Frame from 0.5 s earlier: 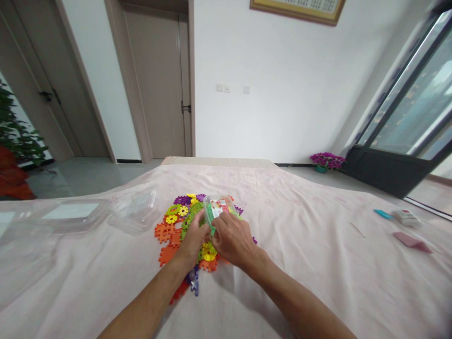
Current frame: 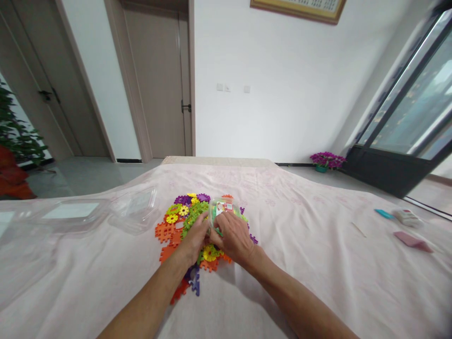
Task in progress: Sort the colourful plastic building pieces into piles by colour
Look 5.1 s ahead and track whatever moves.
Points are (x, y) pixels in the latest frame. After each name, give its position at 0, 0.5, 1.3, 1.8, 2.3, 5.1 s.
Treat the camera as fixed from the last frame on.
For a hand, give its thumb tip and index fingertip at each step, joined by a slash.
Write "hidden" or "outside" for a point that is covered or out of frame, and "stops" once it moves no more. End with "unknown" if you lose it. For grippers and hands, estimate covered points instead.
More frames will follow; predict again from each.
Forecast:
small clear plastic box with hinged lid: (222, 213) (220, 219) (213, 200) (216, 191) (215, 202) outside
left hand: (216, 218)/(214, 211) (209, 219)/(206, 207) (195, 211)/(198, 194) (192, 200)/(175, 192) (210, 209)/(202, 205) unknown
right hand: (214, 226)/(216, 229) (247, 192)/(253, 197) (243, 194)/(249, 199) (263, 183)/(265, 193) unknown

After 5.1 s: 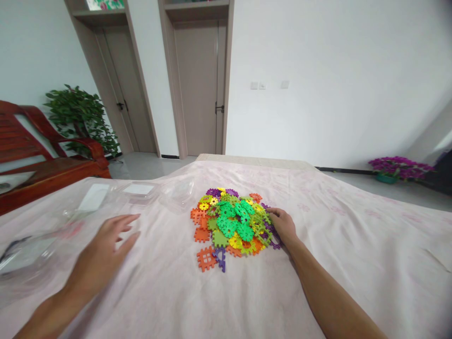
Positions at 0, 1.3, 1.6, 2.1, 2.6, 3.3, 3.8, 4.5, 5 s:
pile of colourful plastic building pieces: (232, 226) (224, 228) (219, 234) (211, 230) stops
right hand: (271, 215)/(266, 212) (232, 221)/(234, 208) (214, 228)/(212, 215) (268, 243)/(267, 233) (275, 248)/(273, 239) (277, 246)/(276, 241) (278, 246)/(276, 240) (279, 247)/(277, 240) (272, 248)/(273, 237)

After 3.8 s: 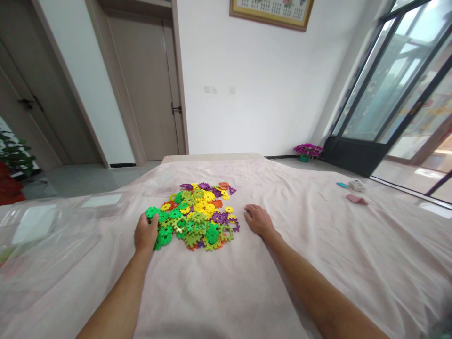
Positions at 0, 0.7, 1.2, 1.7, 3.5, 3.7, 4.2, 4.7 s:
pile of colourful plastic building pieces: (194, 217) (194, 217) (194, 217) (192, 222) (192, 235) (194, 237) (194, 233) (195, 232)
left hand: (157, 214)/(154, 216) (152, 213)/(151, 219) (155, 213)/(156, 220) (165, 213)/(158, 202) (160, 211)/(162, 208) (164, 210)/(164, 207) (183, 279)/(190, 230) (200, 232)/(199, 212)
right hand: (246, 213)/(245, 210) (247, 214)/(245, 210) (243, 216)/(242, 209) (197, 228)/(195, 218) unknown

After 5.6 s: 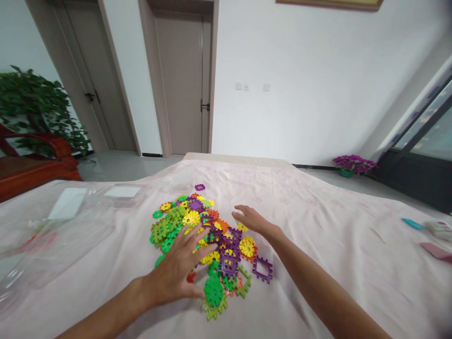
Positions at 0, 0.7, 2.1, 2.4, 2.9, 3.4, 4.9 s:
pile of colourful plastic building pieces: (205, 242) (197, 234) (190, 228) (193, 231) (187, 233) (194, 236) (189, 233)
left hand: (204, 291)/(215, 245) (229, 258)/(236, 235) (222, 257)/(232, 251) (184, 201)/(186, 199) (173, 199)/(170, 208) (210, 192)/(209, 188) (171, 236)/(167, 207)
right hand: (233, 213)/(233, 208) (233, 226)/(230, 220) (242, 247)/(235, 232) (223, 218)/(222, 209) (218, 227)/(214, 220) (221, 225)/(217, 220) (210, 219)/(215, 205)

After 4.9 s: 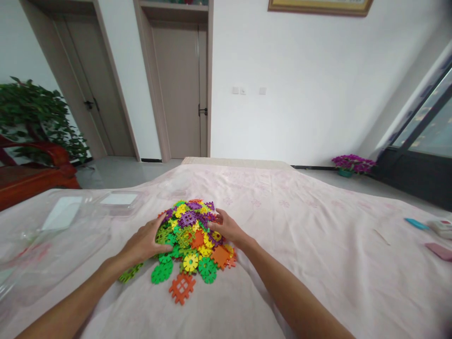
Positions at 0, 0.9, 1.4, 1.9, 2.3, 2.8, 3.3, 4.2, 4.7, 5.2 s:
pile of colourful plastic building pieces: (187, 240) (183, 246) (186, 248) (186, 241) (189, 241) (189, 245) (190, 247) (190, 251) (190, 253) (185, 249)
left hand: (169, 245)/(165, 214) (169, 234)/(170, 205) (172, 301)/(175, 242) (187, 274)/(183, 238) (184, 228)/(183, 211) (173, 218)/(169, 203) (188, 214)/(183, 202) (166, 282)/(183, 229) (186, 241)/(190, 218) (180, 227)/(179, 205)
right hand: (209, 225)/(214, 211) (189, 225)/(186, 205) (207, 290)/(205, 232) (196, 256)/(196, 233) (184, 220)/(186, 211) (206, 202)/(213, 194) (193, 213)/(197, 204) (227, 266)/(215, 224) (199, 239)/(200, 219) (207, 227)/(209, 205)

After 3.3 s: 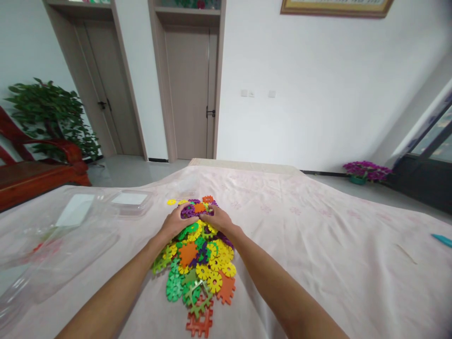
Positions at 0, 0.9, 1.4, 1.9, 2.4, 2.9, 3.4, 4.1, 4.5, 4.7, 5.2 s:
pile of colourful plastic building pieces: (198, 252) (199, 257) (198, 259) (193, 255) (198, 249) (202, 244) (202, 243) (203, 241) (205, 236) (202, 229) (203, 239)
left hand: (197, 218)/(191, 204) (173, 289)/(192, 234) (194, 246)/(199, 222) (189, 231)/(187, 208) (181, 298)/(191, 250) (191, 262)/(199, 249) (190, 226)/(187, 210) (206, 265)/(200, 231) (207, 249)/(205, 222) (201, 229)/(198, 205) (166, 314)/(183, 259)
right hand: (201, 216)/(205, 208) (237, 276)/(224, 229) (208, 245)/(209, 224) (217, 233)/(218, 210) (219, 322)/(212, 255) (223, 270)/(216, 246) (222, 234)/(223, 211) (216, 260)/(219, 227) (216, 242)/(215, 218) (211, 222)/(209, 200) (235, 275)/(226, 242)

